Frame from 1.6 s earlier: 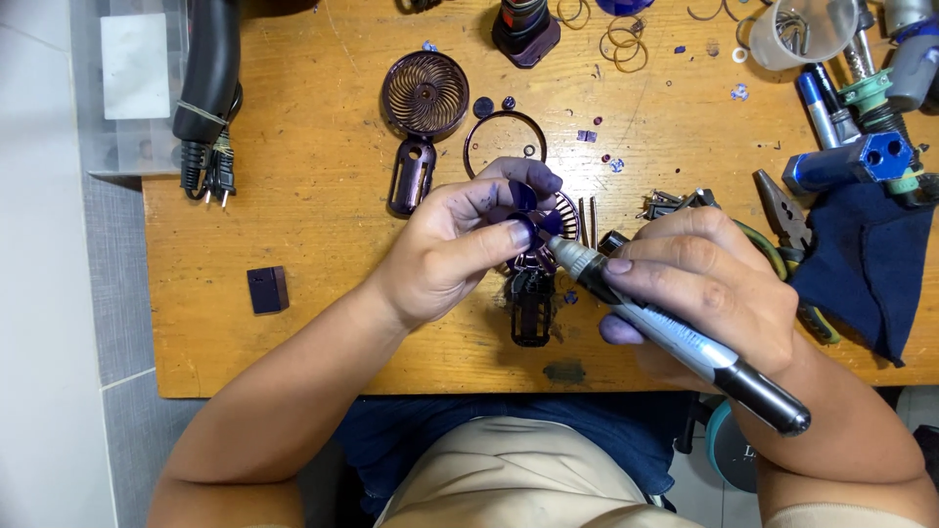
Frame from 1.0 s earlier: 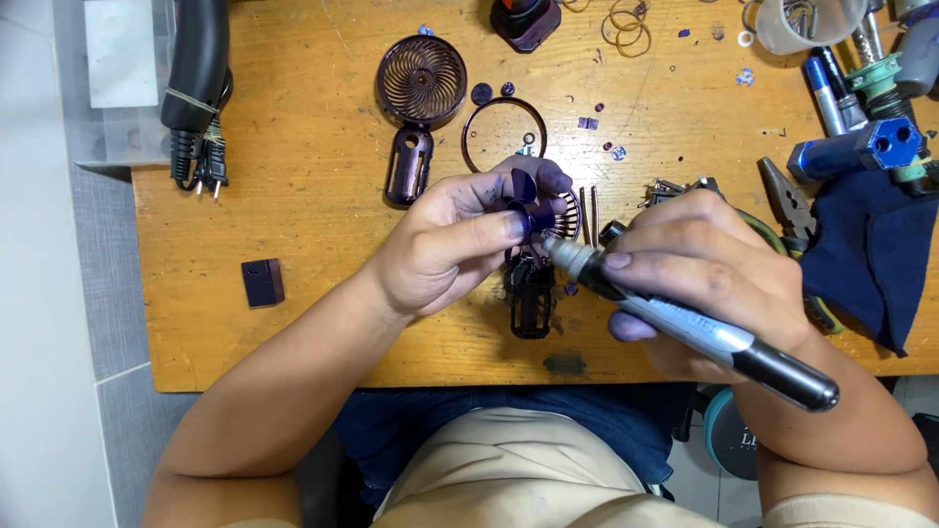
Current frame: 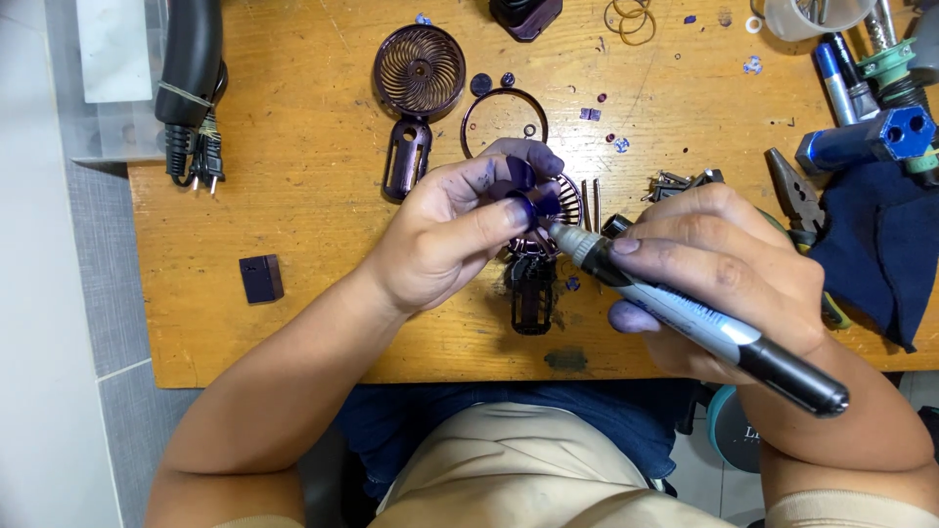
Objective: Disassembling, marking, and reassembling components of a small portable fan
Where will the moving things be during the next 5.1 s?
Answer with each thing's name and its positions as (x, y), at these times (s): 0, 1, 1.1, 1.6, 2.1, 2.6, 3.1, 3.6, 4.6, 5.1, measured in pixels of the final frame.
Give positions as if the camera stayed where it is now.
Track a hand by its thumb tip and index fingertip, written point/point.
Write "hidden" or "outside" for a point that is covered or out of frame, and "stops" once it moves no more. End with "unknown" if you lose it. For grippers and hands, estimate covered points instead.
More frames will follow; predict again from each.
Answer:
black and grey marker pen: (690, 317) (685, 327) (713, 328) (645, 258) (633, 254) (782, 336) (752, 379) (691, 350) (692, 332) (692, 330)
small purple fan propeller: (524, 199) (524, 204) (525, 202) (547, 230) (559, 266) (522, 244) (519, 234) (523, 221) (527, 206) (532, 207)
left hand: (525, 213)/(555, 172) (521, 217)/(561, 171) (517, 217)/(560, 172) (541, 244)/(582, 207) (553, 268)/(575, 260) (522, 248)/(533, 231) (517, 253)/(539, 237) (525, 237)/(538, 222) (523, 213)/(519, 205) (530, 217)/(535, 209)
right hand: (614, 312)/(619, 249) (605, 327)/(609, 265) (626, 325)/(632, 266) (570, 291)/(617, 274) (583, 301)/(606, 246) (728, 356)/(742, 268) (647, 373)/(683, 314) (598, 333)/(632, 277) (595, 307)/(629, 250) (597, 308)/(633, 251)

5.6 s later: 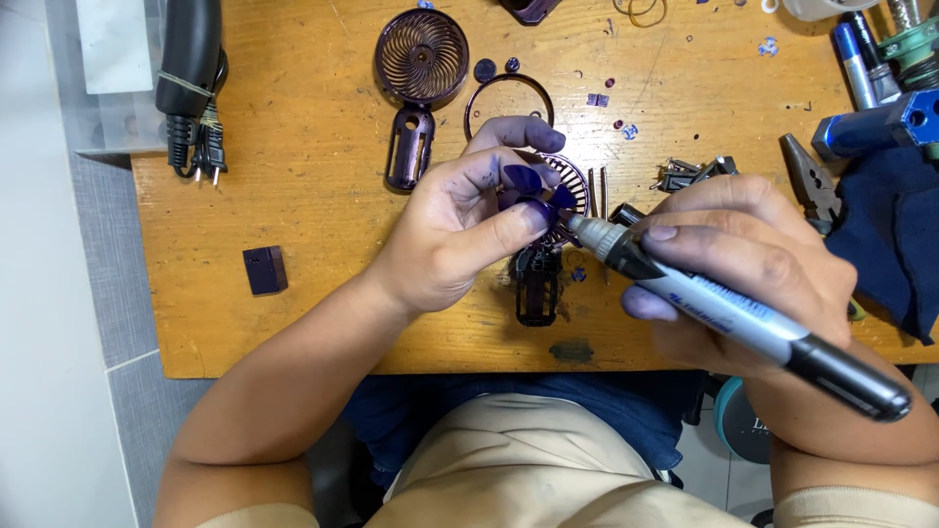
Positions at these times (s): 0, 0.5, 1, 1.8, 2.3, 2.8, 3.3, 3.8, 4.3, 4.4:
black and grey marker pen: (729, 314) (736, 307) (745, 293) (740, 320) (742, 324) (731, 328) (752, 326) (658, 240) (780, 318) (760, 322)
small purple fan propeller: (536, 202) (536, 205) (534, 201) (534, 213) (531, 218) (534, 211) (532, 205) (556, 226) (539, 199) (537, 196)
left hand: (538, 216)/(557, 193) (544, 211)/(552, 193) (542, 209)/(546, 187) (533, 229)/(542, 217) (535, 234)/(545, 212) (534, 227)/(543, 215) (533, 221)/(548, 204) (552, 240)/(548, 232) (527, 214)/(566, 177) (528, 211)/(565, 172)
right hand: (620, 288)/(657, 233) (632, 294)/(652, 227) (639, 283)/(658, 219) (631, 318)/(636, 264) (632, 314)/(642, 259) (625, 314)/(637, 262) (638, 299)/(653, 253) (606, 273)/(624, 252) (722, 344)/(739, 254) (662, 330)/(681, 248)

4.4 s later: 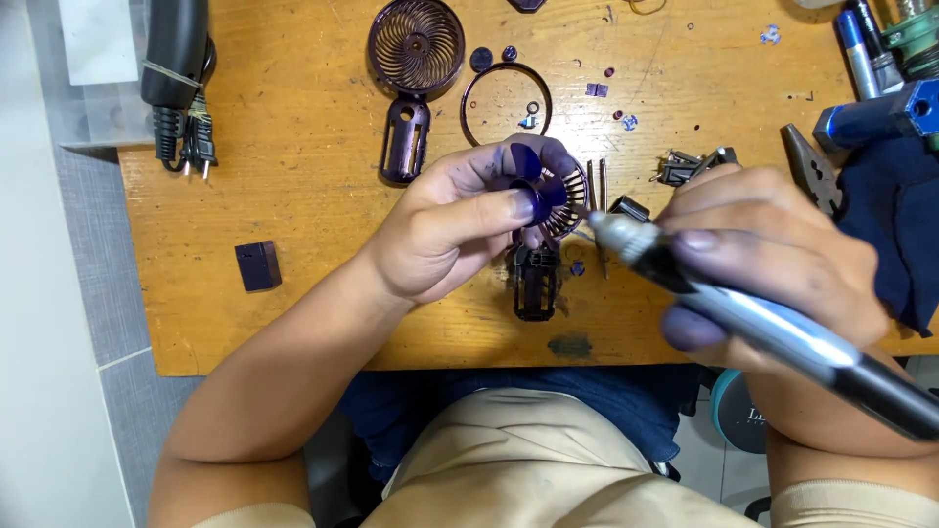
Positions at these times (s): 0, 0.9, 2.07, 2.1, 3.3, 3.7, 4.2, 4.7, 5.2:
black and grey marker pen: (763, 320) (724, 302) (702, 327) (705, 327) (732, 320) (713, 307) (653, 230) (736, 258) (752, 338)
small purple fan propeller: (536, 191) (537, 187) (527, 192) (527, 192) (539, 196) (532, 184) (544, 200) (548, 224) (534, 216)
left hand: (527, 206)/(564, 165) (535, 198)/(550, 173) (520, 203)/(558, 167) (519, 203)/(563, 159) (538, 209)/(556, 189) (531, 196)/(535, 181) (537, 213)/(553, 193) (548, 241)/(559, 225) (534, 235)/(546, 212)
right hand: (663, 327)/(683, 244) (624, 285)/(639, 214) (609, 320)/(611, 253) (610, 319)/(612, 252) (627, 304)/(640, 236) (617, 285)/(633, 219) (585, 265)/(623, 246) (668, 290)/(711, 219) (659, 362)/(662, 264)

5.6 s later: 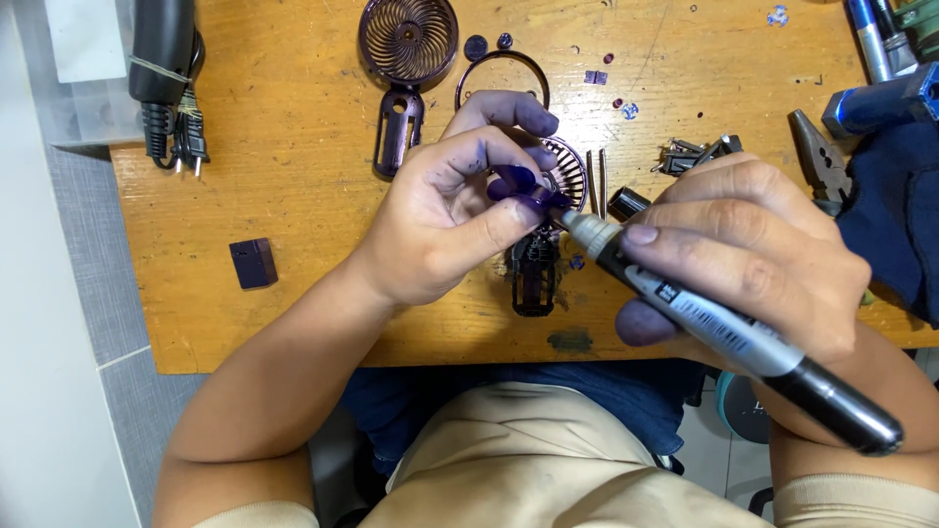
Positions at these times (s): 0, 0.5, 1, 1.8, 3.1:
black and grey marker pen: (723, 329) (759, 284) (799, 158) (641, 194) (669, 151)
small purple fan propeller: (528, 197) (530, 202) (538, 218) (573, 269) (589, 183)
left hand: (532, 211)/(539, 191) (535, 211)/(544, 198) (526, 223)/(527, 189) (559, 276)/(568, 253) unknown
right hand: (619, 323)/(629, 241) (650, 305)/(633, 220) (744, 178)/(762, 128) (586, 331)/(604, 186) (593, 246)/(626, 127)

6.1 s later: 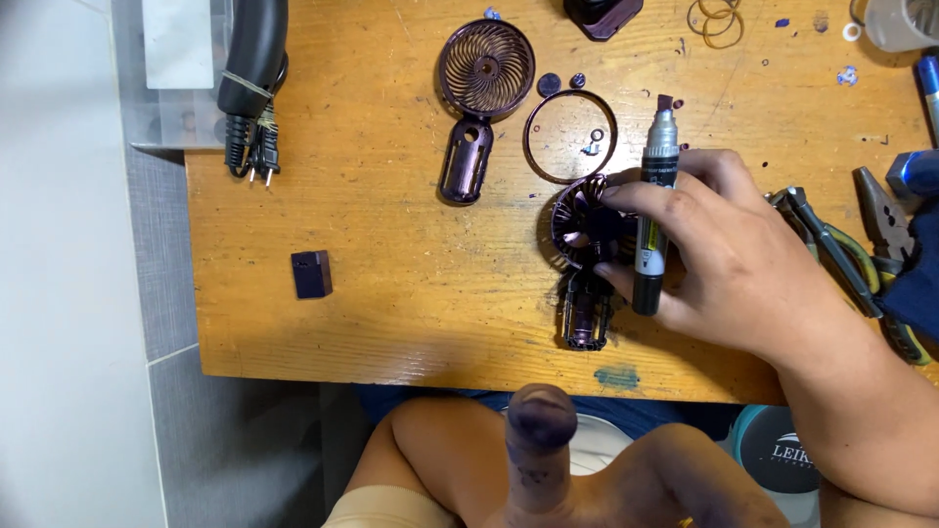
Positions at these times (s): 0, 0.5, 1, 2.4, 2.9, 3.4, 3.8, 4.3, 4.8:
black and grey marker pen: (656, 205) (651, 202) (645, 206) (643, 202) (639, 198) (642, 196) (642, 195) (674, 190) (682, 206)
right hand: (608, 271)/(617, 198) (606, 274)/(613, 191) (602, 278)/(607, 196) (605, 269)/(602, 195) (611, 269)/(599, 195) (600, 267)/(602, 191) (601, 267)/(602, 191) (615, 266)/(631, 186) (614, 295)/(639, 198)

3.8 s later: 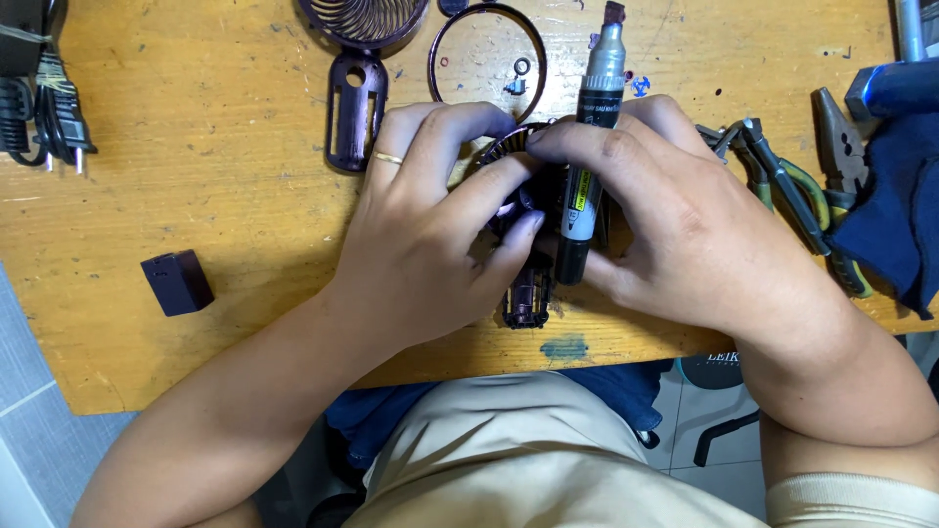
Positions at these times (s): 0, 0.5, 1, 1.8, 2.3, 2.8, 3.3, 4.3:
black and grey marker pen: (591, 144) (631, 138) (643, 162) (698, 161) (730, 167) (590, 161) (591, 153) (625, 135)
small purple fan propeller: (534, 198) (549, 196) (547, 209) (558, 210) (581, 216) (546, 201) (540, 196) (529, 199)
left hand: (534, 215)/(530, 160) (532, 237)/(531, 140) (524, 262)/(522, 137) (521, 258)/(521, 147) (542, 305)/(532, 119) (510, 267)/(474, 152) (505, 265)/(461, 156) (504, 247)/(484, 127)
right hand: (548, 236)/(541, 142) (564, 238)/(578, 137) (565, 276)/(589, 156) (579, 296)/(649, 151) (591, 303)/(693, 161) (548, 241)/(539, 155) (557, 236)/(549, 148) (577, 248)/(588, 136)

